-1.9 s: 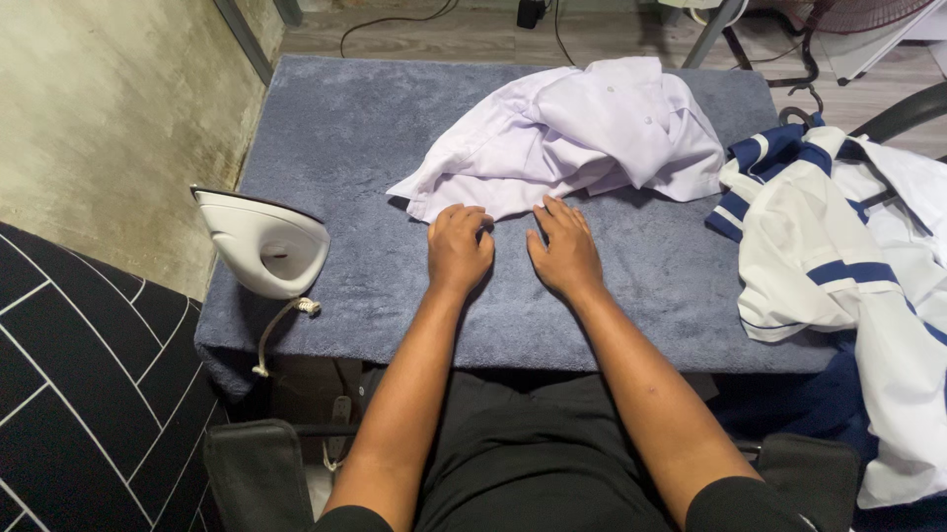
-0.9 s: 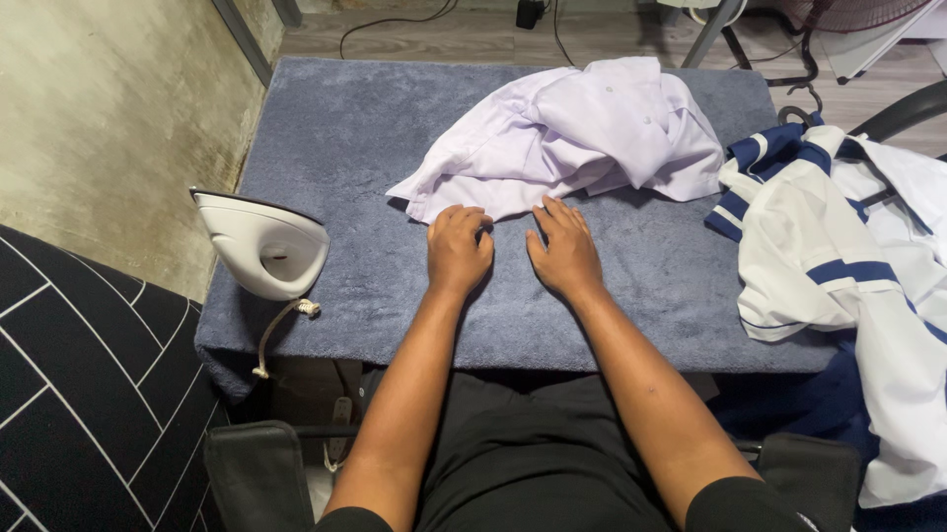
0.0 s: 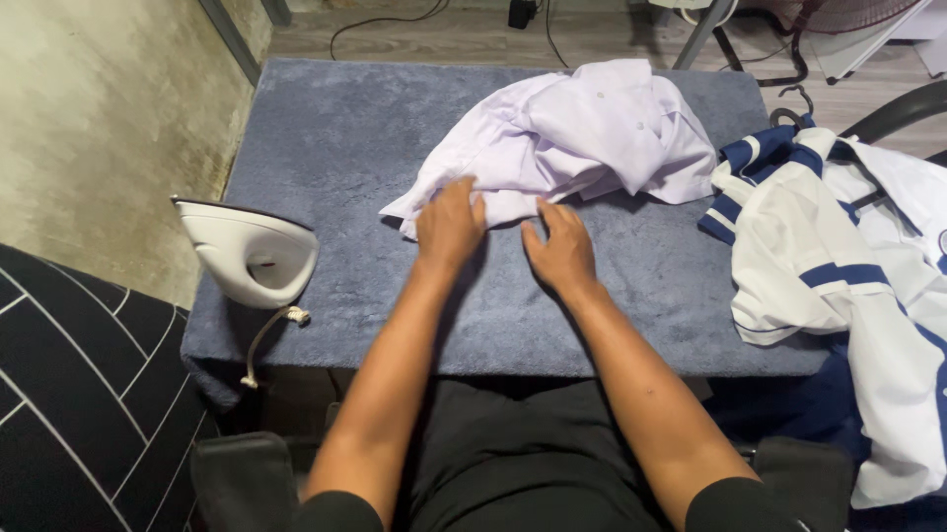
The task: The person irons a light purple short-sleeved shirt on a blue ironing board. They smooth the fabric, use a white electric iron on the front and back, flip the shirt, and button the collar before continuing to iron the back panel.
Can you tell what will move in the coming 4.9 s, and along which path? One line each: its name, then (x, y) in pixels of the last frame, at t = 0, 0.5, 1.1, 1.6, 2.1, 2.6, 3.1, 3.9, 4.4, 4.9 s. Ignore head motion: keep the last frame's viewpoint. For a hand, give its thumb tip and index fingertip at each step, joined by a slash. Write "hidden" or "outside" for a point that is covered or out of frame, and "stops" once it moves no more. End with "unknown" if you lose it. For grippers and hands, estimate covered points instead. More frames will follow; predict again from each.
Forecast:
light purple short-sleeved shirt: (559, 139) (560, 145) (502, 113) (520, 155) (525, 150) (508, 154) (524, 51) (497, 150) (501, 159) (485, 161)
white electric iron: (252, 253) (252, 253) (252, 253) (252, 253) (252, 253) (252, 253) (252, 253) (252, 253) (252, 253) (304, 198)
left hand: (481, 196)/(472, 177) (472, 215)/(465, 178) (445, 178)/(461, 149) (463, 222)/(470, 204) (461, 133)/(462, 120) (404, 164)/(389, 142) (381, 91)/(379, 75) (391, 248)/(399, 229) (328, 265)/(314, 267) (339, 241)/(316, 241)
right hand: (526, 225)/(539, 201) (578, 115)/(574, 123) (497, 218)/(497, 170) (573, 269)/(545, 265) (525, 247)/(525, 189) (583, 165)/(579, 165) unknown

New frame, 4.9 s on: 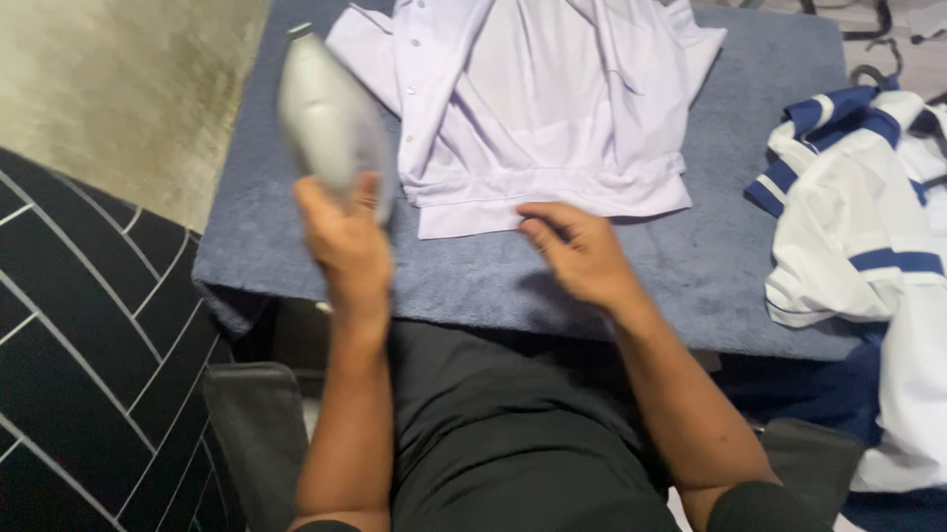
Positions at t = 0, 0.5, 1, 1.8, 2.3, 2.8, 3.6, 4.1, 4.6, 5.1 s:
light purple short-sleeved shirt: (545, 106) (545, 106) (507, 109) (511, 83) (512, 74) (508, 69) (512, 75) (513, 75) (509, 89) (509, 89)
white electric iron: (334, 126) (582, 175) (681, 73) (542, 174) (515, 163) (469, 158) (428, 169) (445, 169) (506, 176) (546, 180)
left hand: (364, 178)/(338, 176) (477, 134)/(458, 120) (389, 126)/(379, 115) (401, 156)/(349, 136) (394, 139)/(353, 129) (379, 149)/(373, 135) (351, 141)/(371, 133) (354, 141)/(371, 132) (407, 166)/(417, 151) (435, 183)/(423, 144)
right hand: (527, 226)/(522, 205) (599, 192)/(588, 184) outside/(770, 16) (518, 181)/(543, 155) (495, 170)/(515, 140) (460, 170)/(476, 143) (428, 180)/(444, 146) (443, 180)/(462, 149) (494, 181)/(518, 155) (526, 181)/(557, 158)

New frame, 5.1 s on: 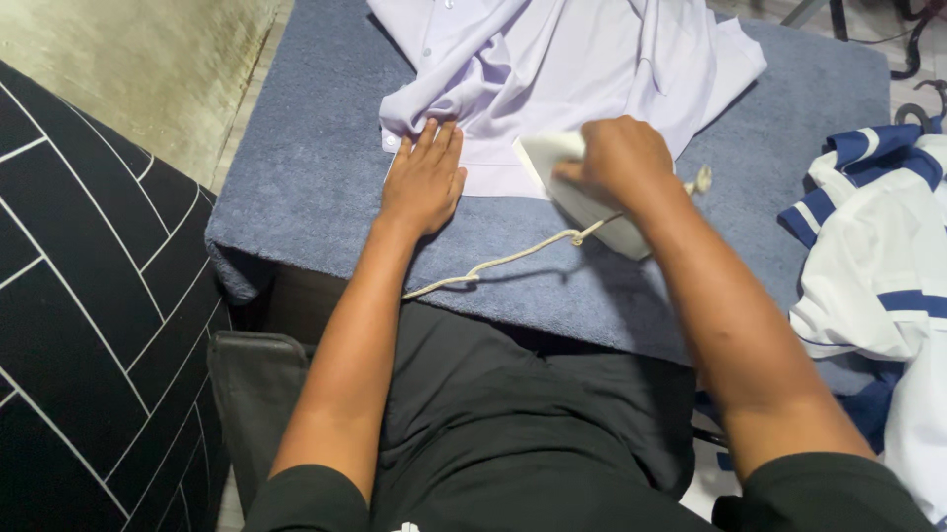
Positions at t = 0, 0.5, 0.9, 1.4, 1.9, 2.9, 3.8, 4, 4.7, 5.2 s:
white electric iron: (595, 183) (591, 178) (572, 189) (666, 197) (641, 188) (524, 166) (480, 158) (495, 162) (480, 169) (654, 189)
left hand: (463, 170)/(455, 129) (504, 244)/(497, 232) (495, 240)/(482, 222) (607, 312)/(627, 288) (484, 188)/(476, 177) (395, 135)/(399, 119) (392, 127)/(396, 104) (388, 125)/(392, 104) (384, 125)/(371, 108) (483, 179)/(483, 140)
right hand: (557, 180)/(591, 160) (558, 167)/(591, 148) (553, 191)/(565, 161) (641, 201)/(652, 169) (615, 190)/(629, 162) (500, 171)/(520, 147) (463, 166)/(484, 139) (472, 165)/(495, 141) (461, 175)/(480, 145) (618, 194)/(643, 167)

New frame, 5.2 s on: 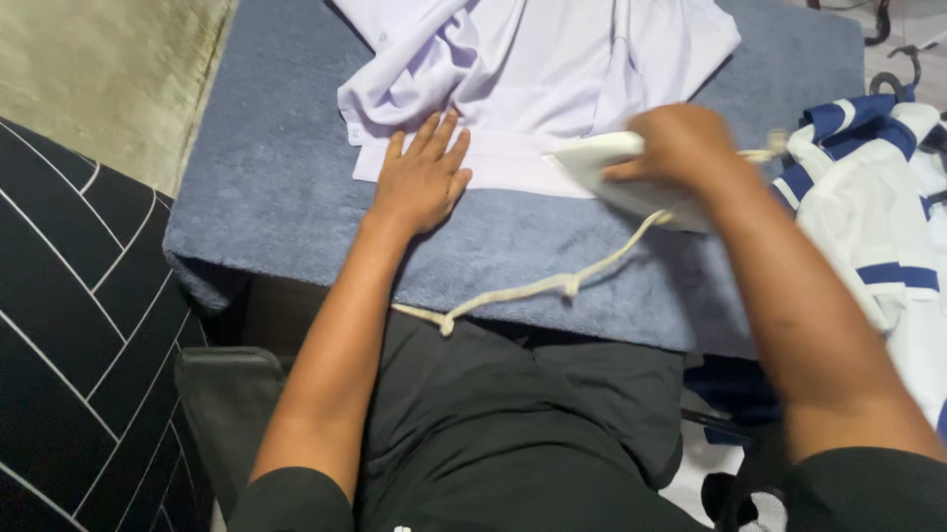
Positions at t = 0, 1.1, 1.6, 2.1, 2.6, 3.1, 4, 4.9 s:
light purple short-sleeved shirt: (536, 80) (542, 78) (548, 72) (557, 74) (559, 73) (551, 72) stops
white electric iron: (639, 177) (624, 181) (473, 168) (491, 173) (469, 154) (468, 154) (496, 157) (539, 170)
left hand: (466, 174)/(465, 134) (393, 141)/(407, 111) (377, 119)/(367, 99) (388, 135)/(368, 107) (378, 121)/(364, 104) (370, 123)/(364, 117) (389, 155)/(411, 105) (366, 143)/(360, 87)
right hand: (604, 184)/(627, 155) (590, 191)/(605, 154) (452, 180)/(477, 151) (468, 182)/(491, 147) (444, 160)/(464, 129) (447, 168)/(471, 141) (490, 166)/(512, 139) (513, 179)/(539, 151)

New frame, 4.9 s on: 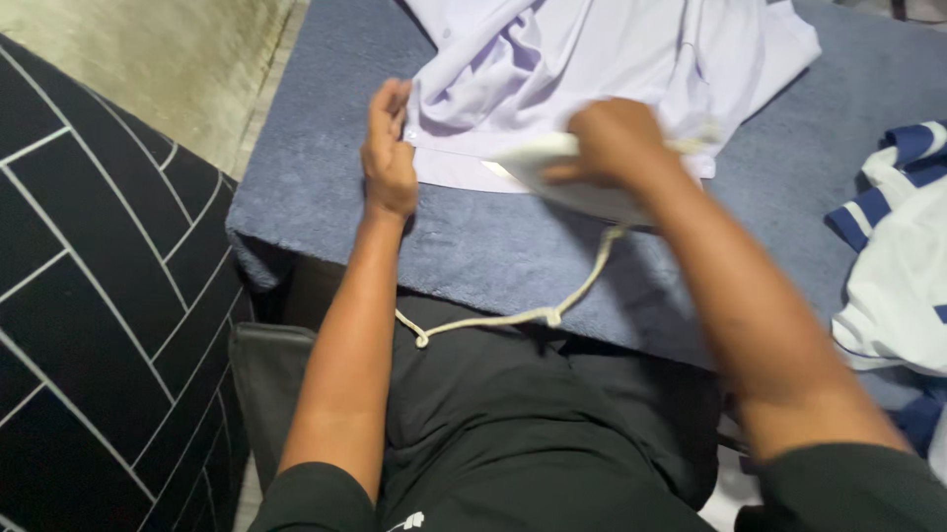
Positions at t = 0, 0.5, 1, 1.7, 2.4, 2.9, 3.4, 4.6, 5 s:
white electric iron: (580, 174) (499, 161) (504, 170) (634, 181) (650, 180) (548, 162) (710, 208) (349, 87) (380, 122)
left hand: (405, 139)/(402, 83) (391, 143)/(398, 94) (406, 164)/(412, 95) (456, 152)/(460, 115) (388, 104)/(404, 67) (416, 136)/(424, 98) (493, 195)/(492, 141) (488, 224)/(493, 203) (501, 178)/(501, 158)
right hand: (552, 183)/(580, 154) (475, 170)/(498, 139) (487, 175)/(507, 142) (594, 185)/(621, 155) (609, 184)/(641, 155) (518, 175)/(547, 145) (665, 210)/(688, 178) (379, 116)/(385, 92) (482, 145)/(492, 80)

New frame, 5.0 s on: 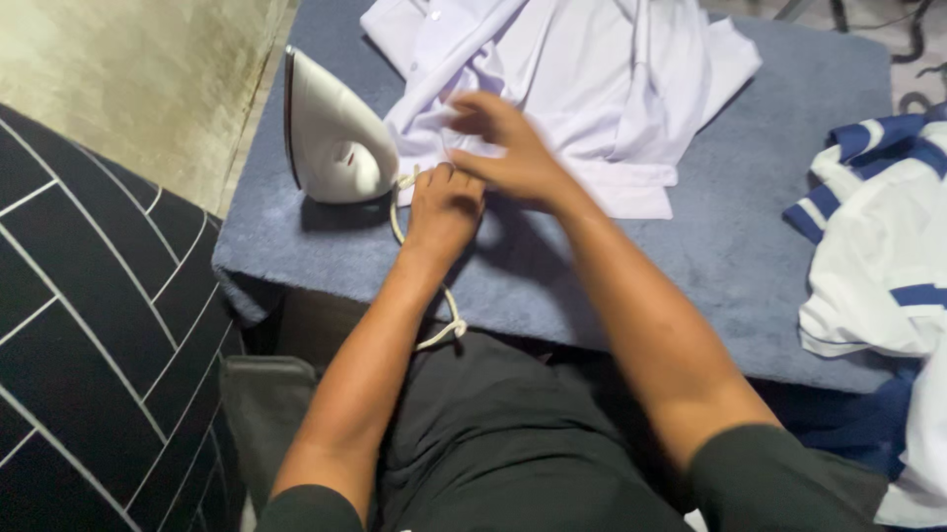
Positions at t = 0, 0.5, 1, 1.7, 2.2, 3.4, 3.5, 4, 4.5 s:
light purple short-sleeved shirt: (565, 89) (616, 66) (611, 245) (576, 239) (578, 252) (578, 252) (578, 252) (555, 246) (556, 249)
white electric iron: (337, 136) (337, 136) (337, 136) (337, 136) (345, 95) (710, 46) (672, 81) (545, 77) (506, 78)
left hand: (474, 187)/(473, 168) (646, 141)/(636, 99) (499, 7)/outside (458, 99)/(424, 53) (397, 153)/(352, 162) (454, 111)/(421, 83) (454, 116)/(420, 89) (444, 108)/(422, 81) (436, 101)/(425, 80)
right hand: (449, 157)/(453, 95) (773, 116)/(758, 132) (856, 11)/outside (696, 89)/(697, 91) (569, 116)/(572, 97) (684, 40)/outside (645, 87)/(651, 40) (538, 110)/(533, 74) (498, 114)/(499, 69)

